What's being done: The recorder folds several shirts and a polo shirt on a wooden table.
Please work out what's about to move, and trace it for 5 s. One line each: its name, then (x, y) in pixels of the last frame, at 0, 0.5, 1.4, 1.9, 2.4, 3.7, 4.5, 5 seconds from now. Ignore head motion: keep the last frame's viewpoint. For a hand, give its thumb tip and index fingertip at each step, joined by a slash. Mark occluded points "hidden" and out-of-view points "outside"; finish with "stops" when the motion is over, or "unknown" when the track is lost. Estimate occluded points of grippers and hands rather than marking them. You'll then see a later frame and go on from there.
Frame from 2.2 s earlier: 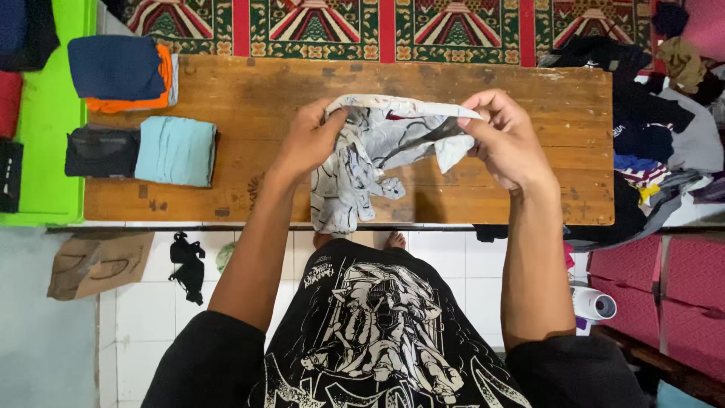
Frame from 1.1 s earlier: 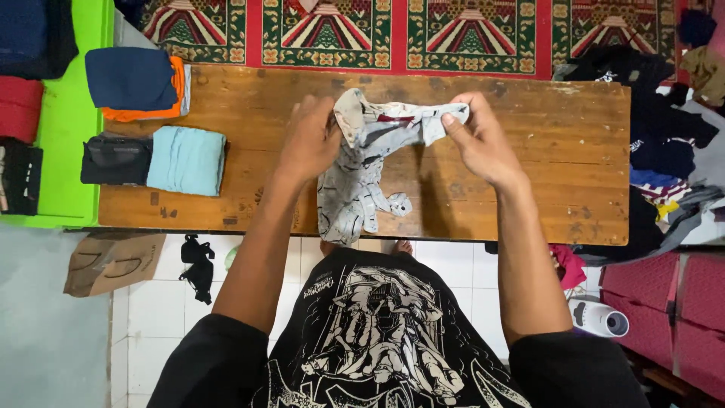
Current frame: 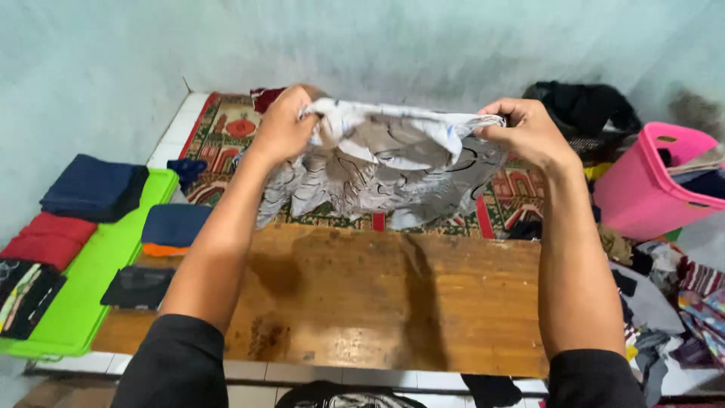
gray shirt with circle print: (385, 159) (381, 177) (475, 237) (386, 255) (330, 251) (344, 260) (351, 251) (356, 253)
left hand: (315, 115)/(314, 104) (329, 93)/(314, 87) (496, 301)/(482, 319) (326, 302)/(343, 301) (259, 309)/(245, 297) (277, 313)/(264, 302) (333, 290)/(320, 277) (326, 239)/(308, 226)
right hand: (479, 131)/(477, 124) (499, 136)/(496, 135) (598, 180)/(599, 179) (385, 143)/(383, 134) (369, 289)/(379, 273) (432, 308)/(440, 307) (419, 275)/(428, 261) (424, 258)/(443, 247)

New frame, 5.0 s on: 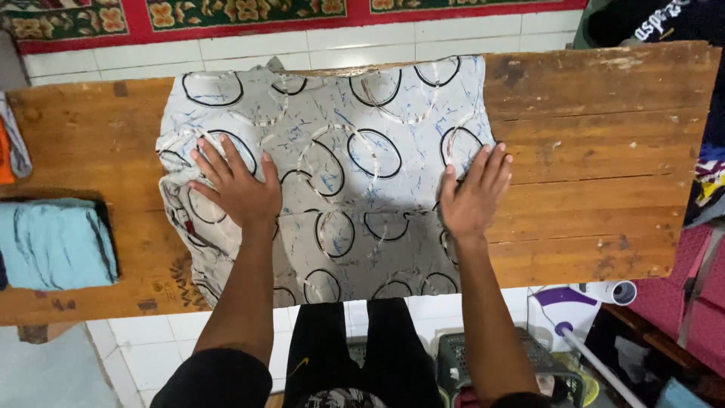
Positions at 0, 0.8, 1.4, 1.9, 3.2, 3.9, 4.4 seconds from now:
gray shirt with circle print: (328, 181) (337, 166) (334, 171) (343, 180) (278, 180) (259, 174) (250, 180)
left hand: (266, 156)/(221, 135) (259, 149)/(219, 129) (257, 149)/(216, 128) (270, 156)/(230, 132) (136, 221)/(110, 207) (132, 199)/(123, 182) (112, 204)/(103, 185)
right hand: (451, 169)/(490, 146) (496, 192)/(506, 190) (492, 224)/(492, 218) (487, 199)/(510, 190) (388, 229)/(393, 212) (219, 227)/(203, 205) (188, 232)/(174, 226)

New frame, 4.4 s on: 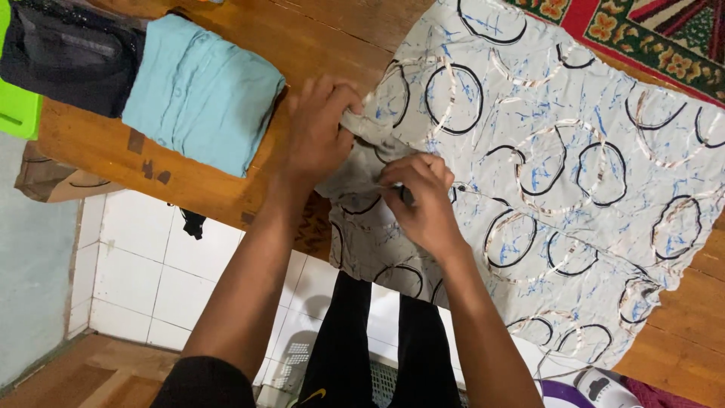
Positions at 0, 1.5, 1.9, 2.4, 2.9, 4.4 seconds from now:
gray shirt with circle print: (527, 187) (529, 187) (530, 191) (514, 192) (517, 197) (535, 204)
left hand: (338, 129)/(354, 108) (376, 180)/(372, 168) (374, 172)/(381, 157) (402, 203)/(370, 149) (398, 215)/(373, 157) (464, 99)/(461, 33)
right hand: (386, 195)/(384, 184) (401, 182)/(394, 171) (405, 179)/(407, 170) (434, 249)/(451, 221) (607, 299)/(654, 288) (669, 183)/(708, 153)

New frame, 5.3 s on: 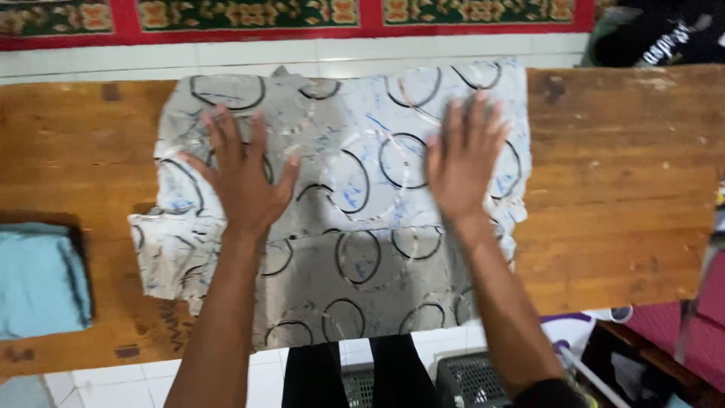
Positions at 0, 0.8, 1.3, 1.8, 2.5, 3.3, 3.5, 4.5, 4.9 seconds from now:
gray shirt with circle print: (346, 204) (360, 196) (349, 200) (361, 210) (367, 195) (357, 213) (359, 202) (355, 190) (362, 176)
left hand: (296, 156)/(259, 113) (325, 212)/(301, 174) (338, 283)/(318, 253) (261, 325)/(234, 314) (269, 344)/(278, 351) (231, 361)/(204, 353) (236, 307)/(210, 295) (213, 265)/(229, 242) (231, 246)/(203, 236)
right hand: (433, 139)/(455, 101) (501, 199)/(509, 166) (411, 280)/(420, 248) (517, 284)/(536, 258) (497, 321)/(486, 299) (533, 300)/(513, 282) (529, 254)/(513, 237) (513, 216)/(514, 201) (520, 207)/(523, 194)

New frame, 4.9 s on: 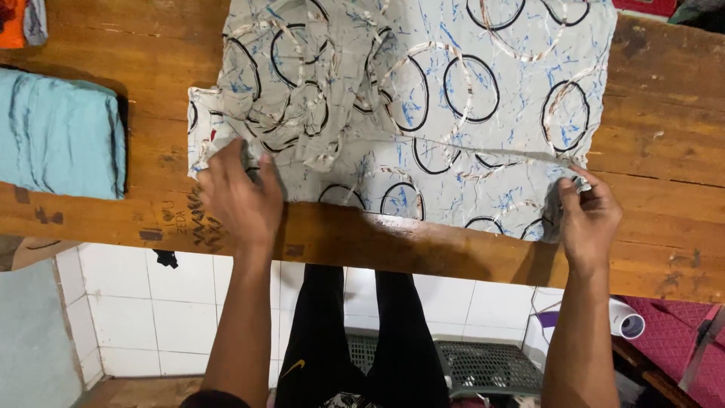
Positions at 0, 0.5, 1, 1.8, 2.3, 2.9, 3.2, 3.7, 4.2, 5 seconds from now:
gray shirt with circle print: (408, 113) (404, 119) (408, 120) (393, 112) (393, 110) (414, 117) (421, 116) (416, 116) (416, 116) (405, 140)
left hand: (264, 156)/(240, 138) (249, 168)/(240, 174) (269, 178)/(249, 174) (374, 189)/(334, 147) (375, 192)/(340, 149) (266, 200)/(211, 180) (335, 185)/(293, 144) (362, 185)/(323, 133) (363, 185)/(326, 133) (348, 217)/(319, 176)
right hand: (562, 183)/(567, 170) (577, 180)/(598, 161) (564, 179)/(584, 163) (524, 198)/(552, 169) (522, 185)/(555, 158) (476, 191)/(493, 159) (434, 193)/(446, 155) (501, 192)/(519, 157) (434, 200)/(444, 167) (495, 225)/(516, 195)

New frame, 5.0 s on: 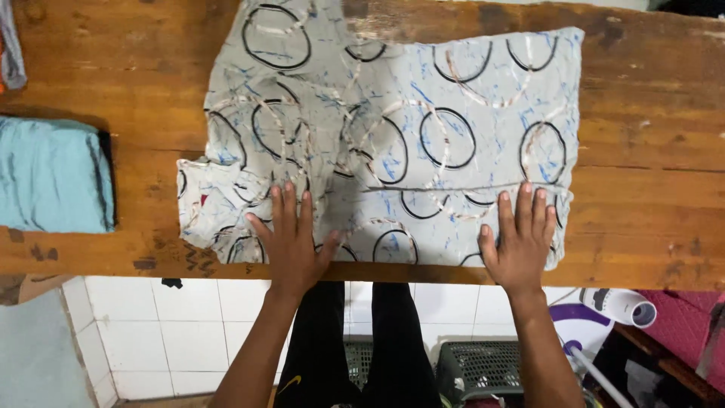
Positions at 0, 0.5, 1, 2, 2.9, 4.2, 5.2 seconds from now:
left hand: (335, 230)/(302, 192) (333, 273)/(330, 237) (311, 233)/(326, 221) (280, 249)/(279, 258) (365, 217)/(351, 169) (295, 234)/(282, 209) (259, 47)/(226, 8)
right hand: (486, 226)/(504, 194) (377, 268)/(366, 240) (507, 296)/(507, 274) (566, 236)/(589, 213) (434, 212)/(456, 177) (504, 221)/(517, 184) (547, 83)/(544, 43)

